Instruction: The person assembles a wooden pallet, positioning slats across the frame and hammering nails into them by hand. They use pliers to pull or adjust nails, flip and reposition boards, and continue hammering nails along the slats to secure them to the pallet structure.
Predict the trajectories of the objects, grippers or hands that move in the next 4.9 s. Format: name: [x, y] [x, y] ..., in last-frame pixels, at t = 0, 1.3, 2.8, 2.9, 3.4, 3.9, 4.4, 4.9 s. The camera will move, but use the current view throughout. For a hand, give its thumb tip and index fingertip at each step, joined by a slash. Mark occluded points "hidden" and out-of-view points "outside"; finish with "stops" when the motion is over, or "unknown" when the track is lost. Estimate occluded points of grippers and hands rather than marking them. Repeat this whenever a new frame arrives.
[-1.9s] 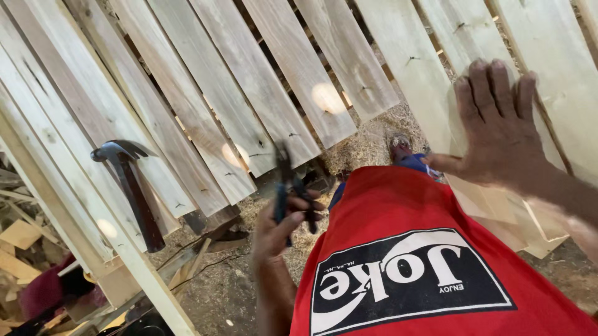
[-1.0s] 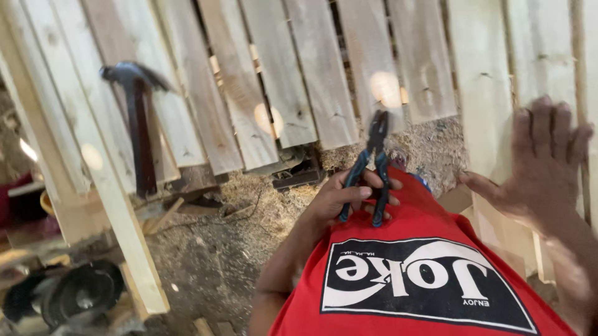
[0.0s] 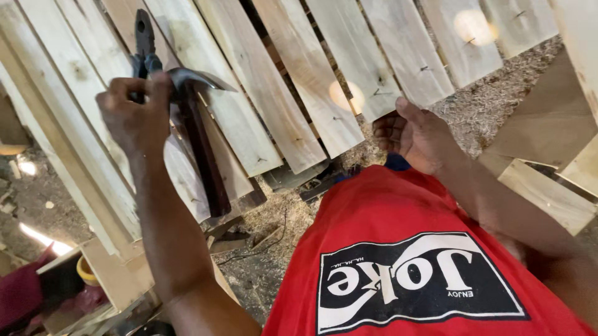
pliers with blue-black handles: [146, 63] [128, 82] stops
claw hammer with dark wooden handle: [198, 138] [186, 142] [239, 126] [238, 126] [231, 127] [230, 128] [229, 130] [256, 120]
left hand: [162, 81]/[145, 94] [200, 128]/[175, 129] [252, 114]/[248, 111] [251, 114]/[248, 114] [245, 114]/[245, 113] [245, 114]/[243, 112] [246, 123]/[242, 114] [269, 142]/[267, 120]
right hand: [401, 102]/[385, 112] [388, 144]/[381, 128] [389, 110]/[370, 122] [389, 108]/[370, 125] [382, 115]/[380, 137] [384, 115]/[382, 139] [383, 116]/[383, 142] [384, 111]/[373, 128]

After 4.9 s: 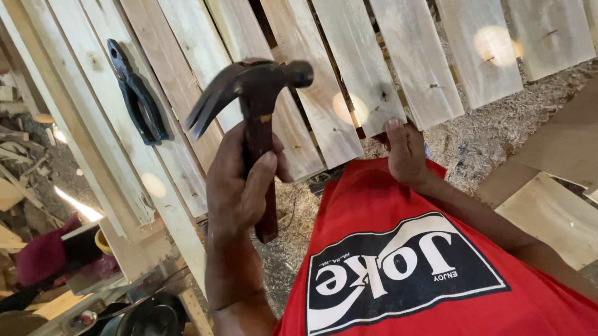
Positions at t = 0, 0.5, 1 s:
claw hammer with dark wooden handle: [259, 135] [260, 182] [335, 135]
left hand: [268, 163]/[268, 140] [336, 165]/[323, 149] [337, 154]/[321, 157]
right hand: [396, 126]/[383, 142] [390, 119]/[373, 122] [382, 108]/[376, 126]

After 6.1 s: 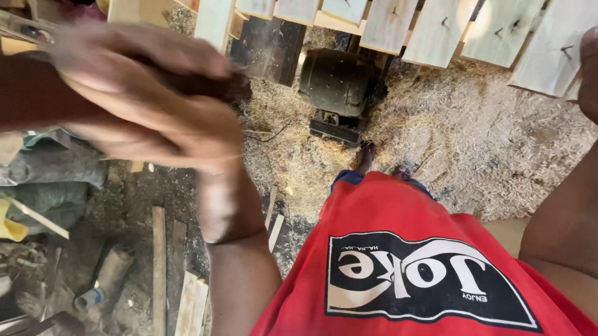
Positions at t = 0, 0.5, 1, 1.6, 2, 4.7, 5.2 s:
claw hammer with dark wooden handle: [56, 89] [74, 69] [318, 51] [325, 47] [341, 52] [431, 66] [449, 63]
left hand: [204, 67]/[216, 44] [251, 74]/[226, 38] [319, 81]/[310, 77] [322, 74]/[303, 55] [335, 87]/[322, 85] [425, 92]/[403, 101] [429, 98]/[411, 92]

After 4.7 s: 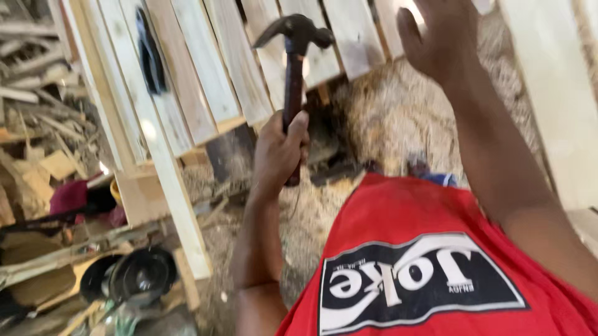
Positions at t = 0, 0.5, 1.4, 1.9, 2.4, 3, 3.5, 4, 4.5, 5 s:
claw hammer with dark wooden handle: [293, 91] [317, 76] [327, 82] [321, 52] [317, 36] [336, 76] [340, 13] outside outside outside
left hand: [302, 111]/[301, 125] [323, 108]/[312, 112] [319, 109]/[307, 96] [322, 103]/[321, 109] [312, 87]/[309, 95] [338, 111]/[324, 97] [370, 72]/[357, 61] [357, 74]/[356, 70] [320, 53]/[331, 7] [357, 32]/[366, 39]
right hand: [416, 20]/[413, 1] [452, 57]/[526, 4] [456, 70]/[527, 14] [513, 147]/outside unknown

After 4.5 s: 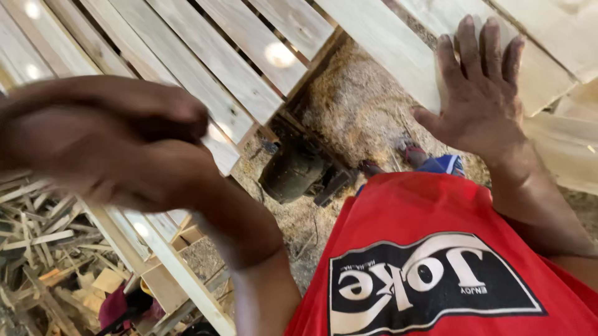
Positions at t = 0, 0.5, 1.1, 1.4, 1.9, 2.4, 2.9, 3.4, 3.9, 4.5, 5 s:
claw hammer with dark wooden handle: [188, 38] [173, 27] [305, 58] [277, 3] [289, 2] [317, 14] outside outside outside outside outside
left hand: [147, 116]/[146, 71] [236, 65]/[253, 65] [322, 93]/[311, 94] [302, 58]/[304, 59] [314, 44]/[308, 59] [334, 47]/[325, 58] outside outside/[331, 1] [362, 2]/[350, 20] outside outside
right hand: [416, 118]/[447, 41] [400, 122]/[427, 52] [418, 89]/[451, 14] [435, 67]/outside [432, 65]/outside [432, 67]/outside [428, 65]/outside [432, 67]/outside [424, 3]/outside [415, 1]/outside [419, 7]/outside

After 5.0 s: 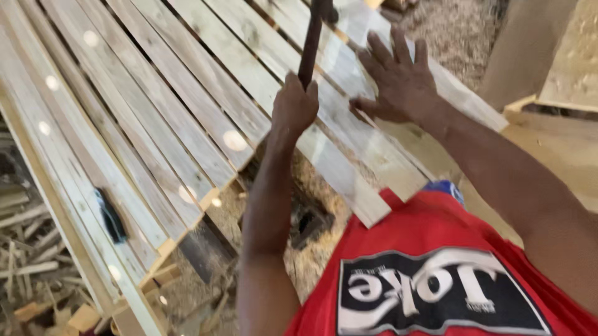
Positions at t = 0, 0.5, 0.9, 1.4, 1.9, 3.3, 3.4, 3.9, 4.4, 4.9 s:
pliers with blue-black handles: [109, 216] [109, 216] [109, 216] [109, 216] [76, 218] hidden hidden outside outside outside
claw hammer with dark wooden handle: [310, 47] [200, 43] [200, 73] [200, 73] [200, 73] [200, 73] hidden hidden hidden hidden
left hand: [316, 80]/[300, 82] [207, 51]/[174, 50] [182, 133]/[153, 142] [103, 206]/[73, 218] [86, 217]/[87, 208] [438, 277]/[426, 275] [428, 271]/[418, 274] outside outside outside
right hand: [352, 103]/[360, 49] [347, 97]/[355, 36] [354, 88]/[360, 29] unknown

